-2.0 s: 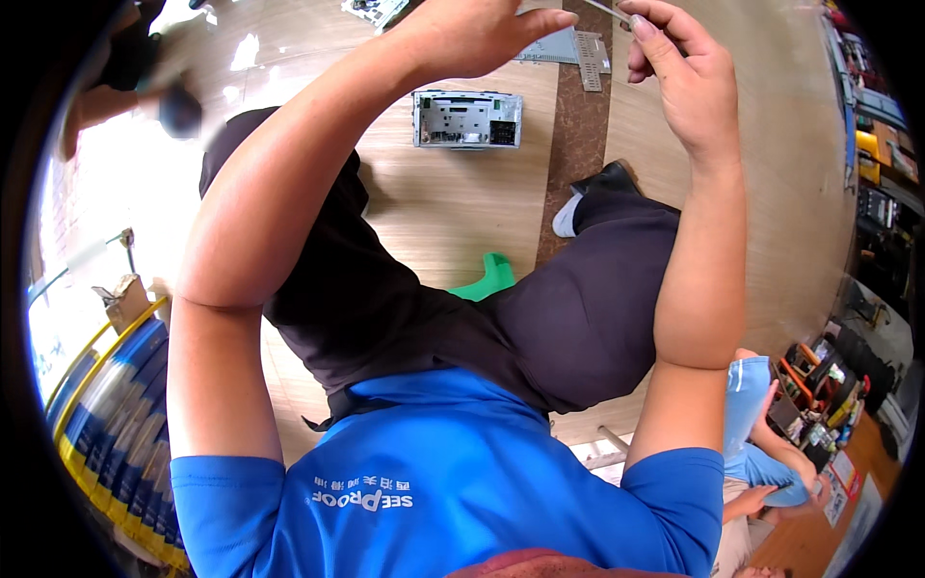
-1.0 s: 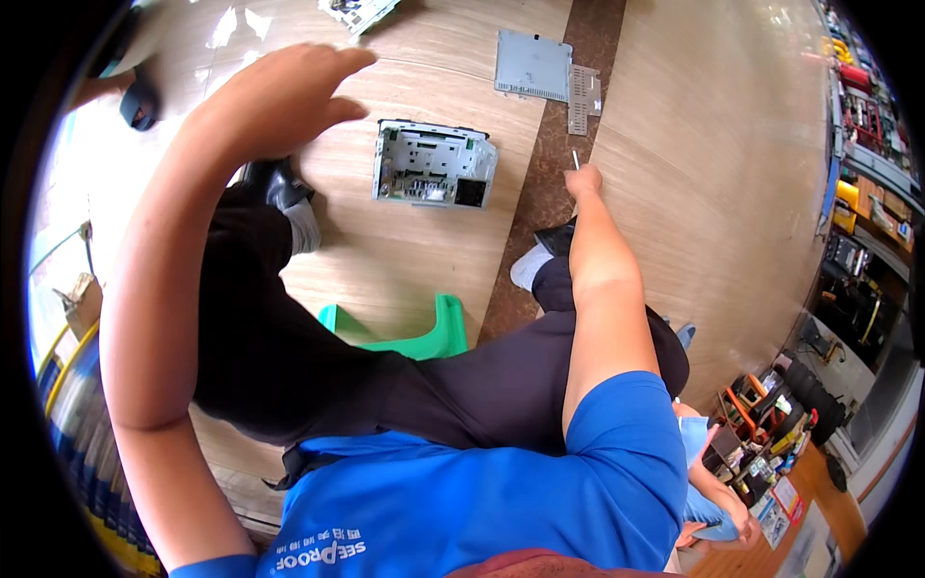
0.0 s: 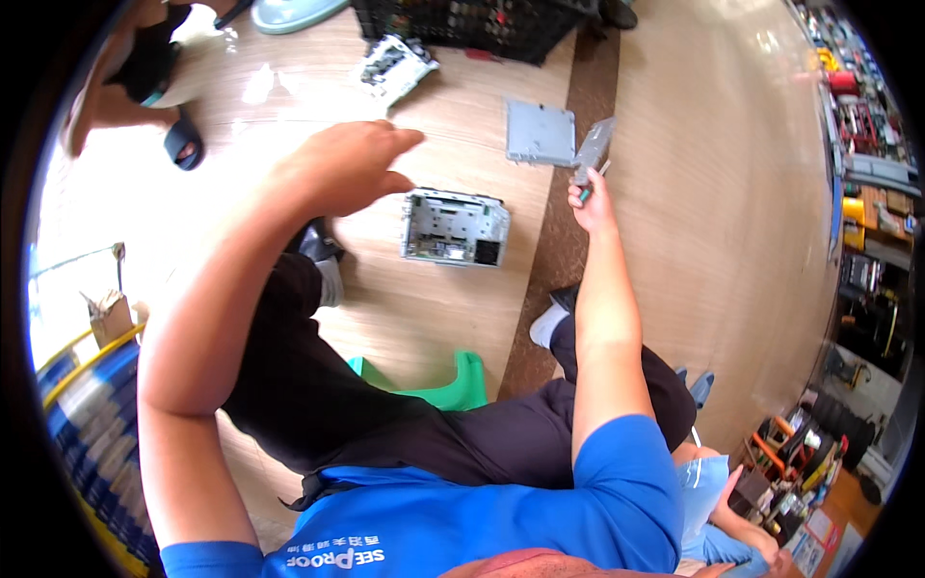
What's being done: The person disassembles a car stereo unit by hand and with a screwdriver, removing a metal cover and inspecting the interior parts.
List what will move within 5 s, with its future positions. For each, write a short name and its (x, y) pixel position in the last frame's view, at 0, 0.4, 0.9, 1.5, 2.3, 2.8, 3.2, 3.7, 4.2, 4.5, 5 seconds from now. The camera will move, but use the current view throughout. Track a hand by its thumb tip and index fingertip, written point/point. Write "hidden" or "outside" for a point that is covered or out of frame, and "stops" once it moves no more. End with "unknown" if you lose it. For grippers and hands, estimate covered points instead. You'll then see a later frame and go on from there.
small screwdriver: (594, 182) (585, 192) (568, 213) (520, 269) (488, 211) (535, 169) (556, 156) (508, 188) (499, 196) (496, 203) (498, 205)
slotted metal rear panel: (594, 149) (621, 104) (602, 138) (473, 125) (407, 168) (443, 165) (472, 159) (448, 206) (446, 216) stops
left hand: (395, 185)/(409, 137) (407, 211)/(414, 160) (485, 189)/(472, 135) (486, 166)/(427, 37) (364, 123)/(368, 74) (393, 152)/(389, 148) (425, 159)/(412, 166) (429, 186)/(408, 196) (442, 185)/(412, 202) (442, 190)/(411, 202) unknown
right hand: (584, 168)/(571, 170) (658, 204)/(589, 167) (622, 271)/(556, 216) (504, 244)/(483, 213) (459, 236)/(454, 243) (513, 177)/(511, 181) (531, 177)/(540, 170) (496, 208)/(511, 196) (489, 221)/(507, 213) (485, 224)/(501, 218) (485, 225)/(497, 217)

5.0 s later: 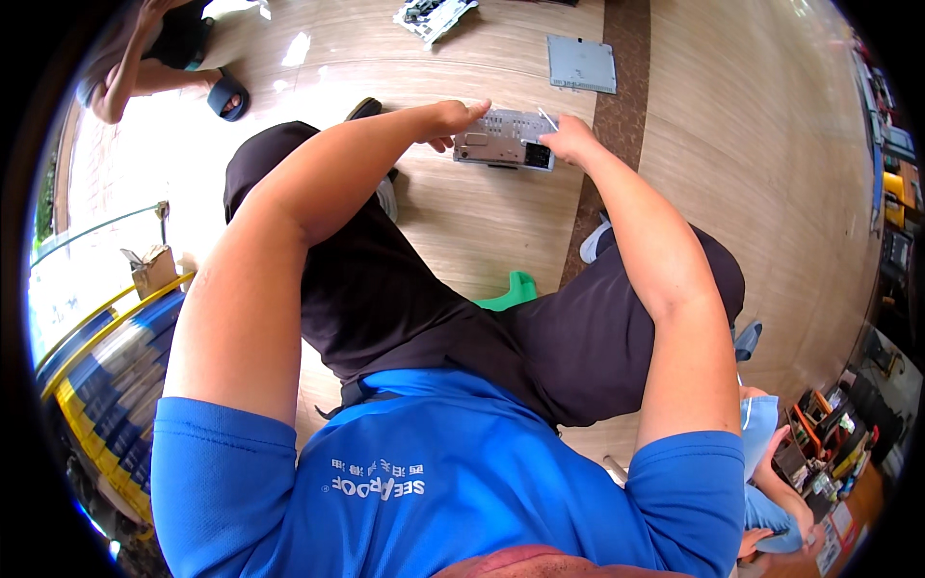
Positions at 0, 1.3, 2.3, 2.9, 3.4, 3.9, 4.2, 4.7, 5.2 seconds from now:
small screwdriver: (549, 120) (559, 129) (555, 138) (554, 139) (555, 137) (559, 142) stops
right hand: (538, 138)/(549, 132) (559, 143)/(556, 123) (549, 154)/(547, 154) (547, 157)/(546, 152) (549, 157)/(547, 155) (557, 160)/(554, 149) (552, 156)/(551, 149) (554, 158)/(554, 155) (560, 157)/(565, 155)

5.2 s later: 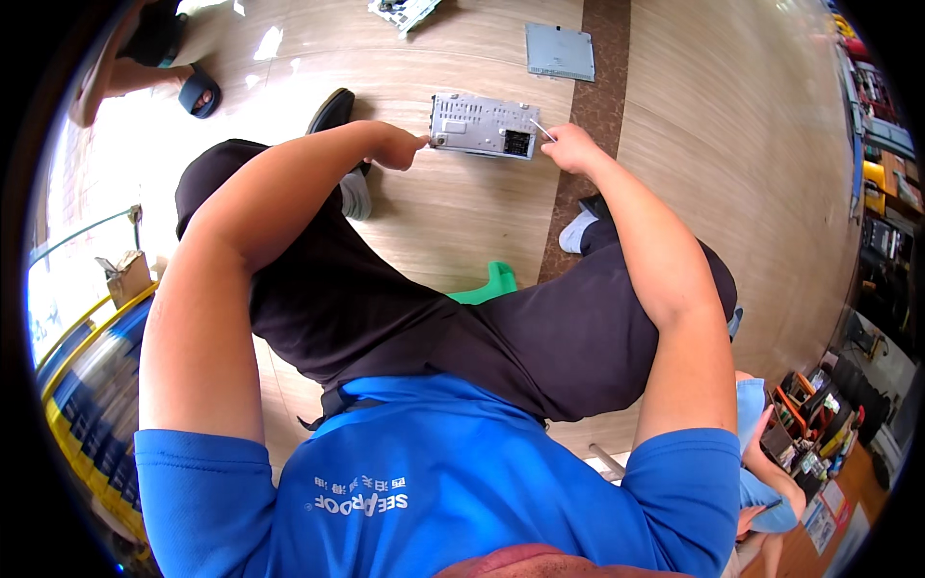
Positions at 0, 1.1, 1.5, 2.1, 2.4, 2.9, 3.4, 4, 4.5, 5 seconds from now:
small screwdriver: (545, 131) (583, 118) (602, 107) (572, 88) (569, 87) (566, 81) (566, 80) (568, 75) (568, 73) (569, 65)
left hand: (401, 163)/(425, 135) (486, 37)/(496, 8) (459, 37)/(458, 16) (472, 68)/(493, 41) (472, 72)/(492, 44) (473, 75)/(494, 48) (486, 79)/(498, 55) (476, 85)/(497, 60) (474, 88)/(494, 63) (476, 94)/(493, 68)
right hand: (542, 146)/(546, 144) (576, 134)/(581, 134) (595, 117)/(599, 119) (560, 94)/(563, 96) (557, 92)/(562, 91) (557, 88)/(560, 89) (558, 85)/(558, 87) (557, 80)/(559, 83) (558, 77)/(559, 80) (563, 71)/(564, 69)

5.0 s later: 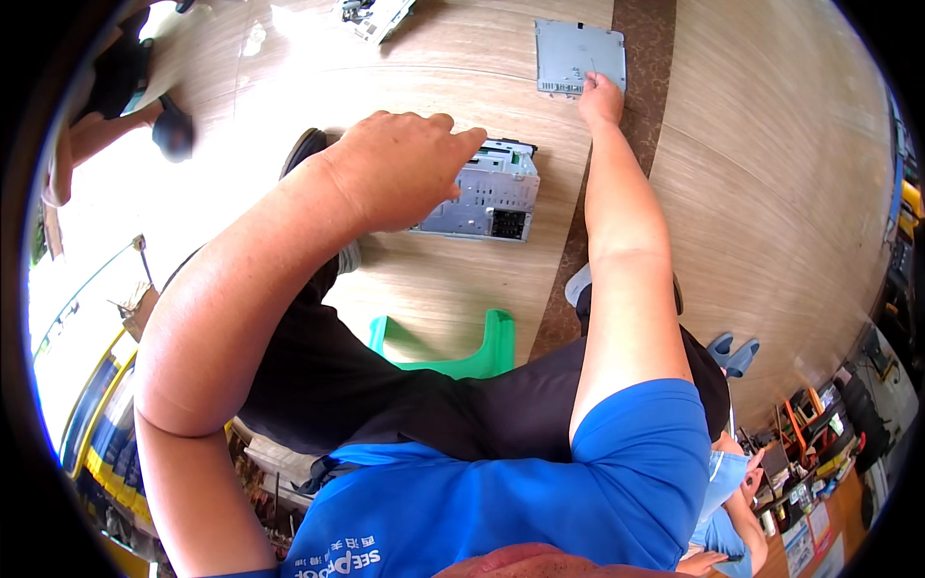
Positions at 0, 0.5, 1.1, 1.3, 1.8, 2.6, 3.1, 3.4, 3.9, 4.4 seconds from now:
small screwdriver: (594, 71) (587, 58) (586, 58) (589, 60) (594, 59) (602, 61) outside (629, 115) (631, 258) (637, 218)
left hand: (439, 185)/(467, 134) (434, 196)/(457, 144) (427, 193)/(452, 137) (426, 188)/(454, 132) (428, 190)/(456, 133) (415, 187)/(443, 128) (462, 23)/(481, 4) (532, 81)/(576, 123) (563, 140)/(582, 189) (510, 160)/(529, 196)
right hand: (585, 79)/(588, 75) (579, 71)/(585, 73) (581, 72)/(587, 74) (584, 74)/(588, 74) (584, 71)/(590, 73) (592, 72)/(598, 75) outside (553, 132)/(564, 129) (569, 271)/(587, 255) (547, 224)/(554, 230)

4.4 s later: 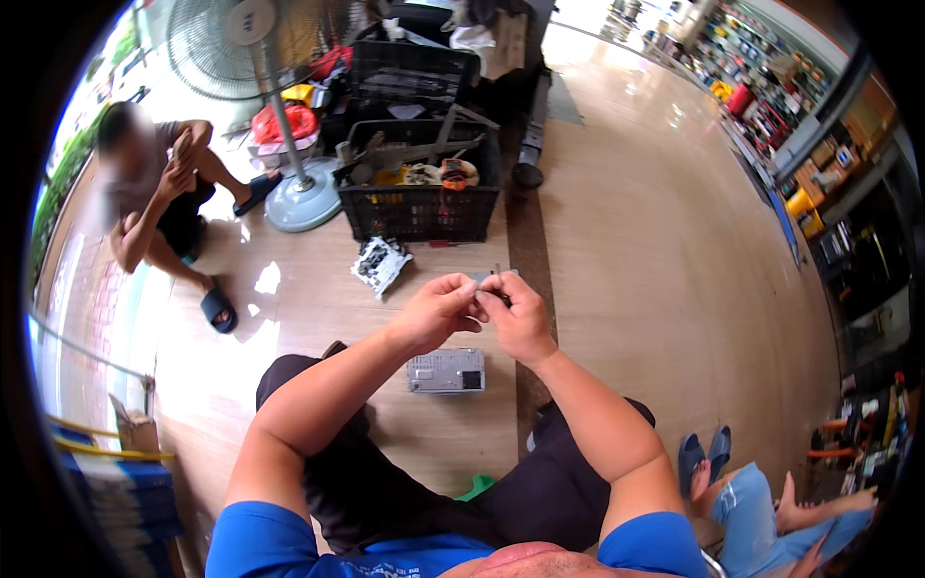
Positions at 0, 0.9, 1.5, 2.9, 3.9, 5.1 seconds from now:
small screwdriver: (500, 285) (497, 295) (494, 282) (495, 355) (493, 356) (504, 361)
left hand: (470, 282)/(476, 294) (478, 279)/(484, 293) (476, 281)/(480, 293) (416, 253)/(428, 260) (413, 264)/(424, 267) (419, 276)/(425, 274)
right hand: (481, 294)/(483, 295) (485, 288)/(487, 290) (486, 288)/(484, 282) (498, 365)/(503, 360) (496, 364)/(501, 361) (496, 363)/(504, 377)

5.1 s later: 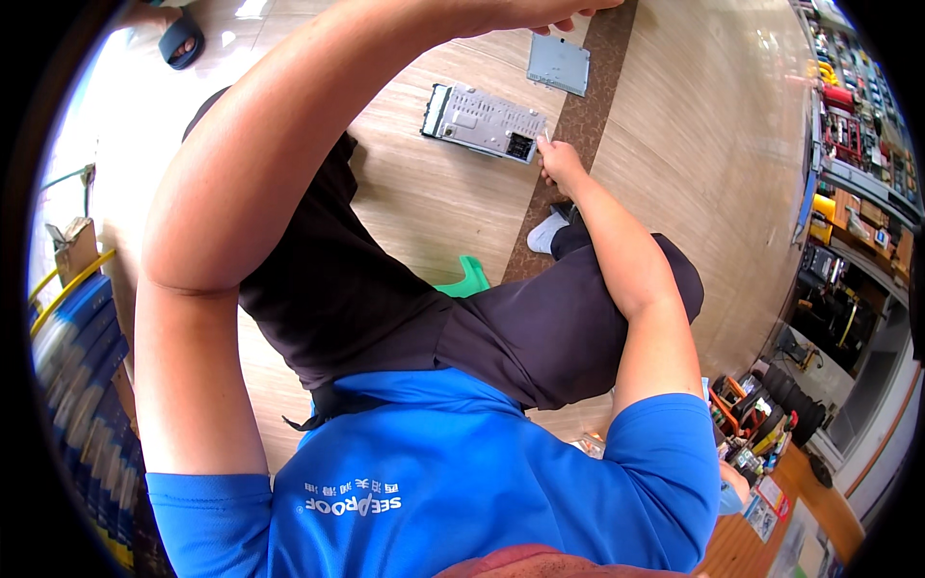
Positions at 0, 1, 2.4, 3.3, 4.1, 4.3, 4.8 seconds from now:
small screwdriver: (545, 137) (587, 132) (557, 142) (553, 141) stops
left hand: outside (574, 25)/(556, 19) (419, 159)/(428, 134) (424, 159)/(426, 143) stops
right hand: (536, 136)/(536, 154) (591, 149)/(594, 140) (567, 143)/(563, 138) (564, 143)/(561, 143) (559, 146)/(557, 148) stops

